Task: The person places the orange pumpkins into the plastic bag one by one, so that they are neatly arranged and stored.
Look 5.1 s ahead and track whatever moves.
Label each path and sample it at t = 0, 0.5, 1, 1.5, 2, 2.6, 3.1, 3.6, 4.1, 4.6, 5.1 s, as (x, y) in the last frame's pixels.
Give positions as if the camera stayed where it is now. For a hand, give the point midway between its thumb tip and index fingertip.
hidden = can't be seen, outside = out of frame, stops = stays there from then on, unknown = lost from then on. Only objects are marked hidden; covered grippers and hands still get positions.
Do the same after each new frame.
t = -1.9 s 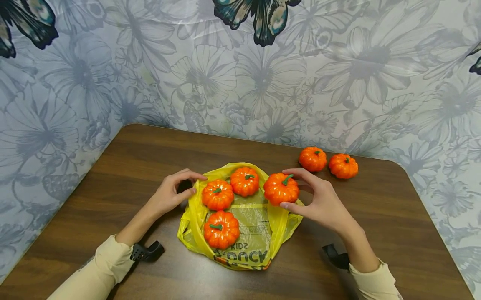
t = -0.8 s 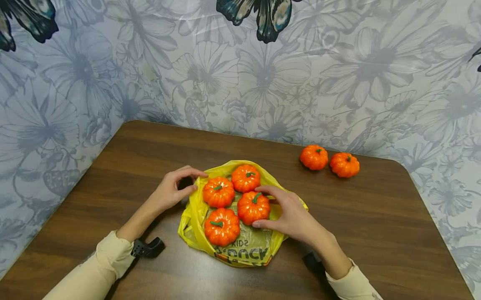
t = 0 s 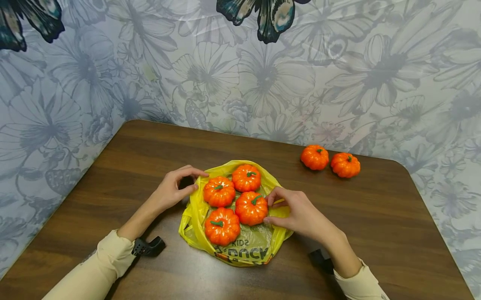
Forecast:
small orange pumpkin: (346, 165) (346, 165) (346, 165) (346, 165) (346, 165) (346, 169) (347, 168) (346, 168) (343, 172) (341, 179) (338, 181)
left hand: (201, 182) (201, 184) (202, 187) (200, 189) (200, 190) (200, 190) (200, 189) (200, 189) (200, 189) (199, 191) (198, 193)
right hand: (267, 216) (264, 220) (275, 209) (302, 186) (326, 175) (358, 171) (359, 167) (351, 169) (347, 173) (342, 179) (340, 181)

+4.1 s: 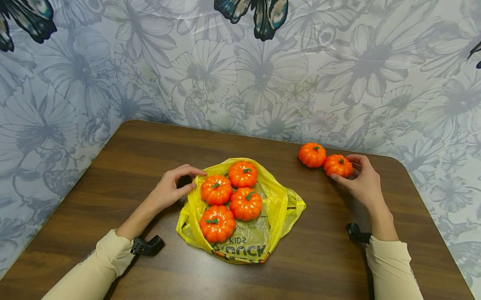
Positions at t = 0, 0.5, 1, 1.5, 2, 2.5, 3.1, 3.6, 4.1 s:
small orange pumpkin: (338, 167) (336, 173) (333, 174) (320, 175) (300, 180) (287, 194) (264, 218) (252, 234) (248, 240)
right hand: (342, 166) (338, 172) (334, 173) (320, 174) (301, 182) (288, 198) (264, 220) (250, 236) (244, 244)

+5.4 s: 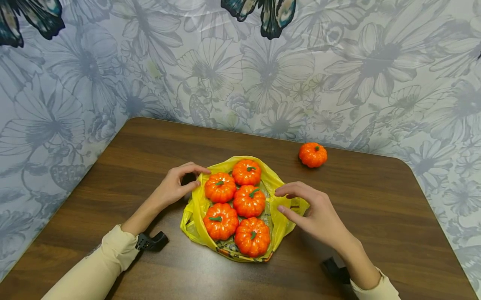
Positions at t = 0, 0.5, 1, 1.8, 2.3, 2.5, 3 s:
right hand: (278, 204) (305, 180) (329, 162) (322, 154) (317, 154) (317, 155) unknown

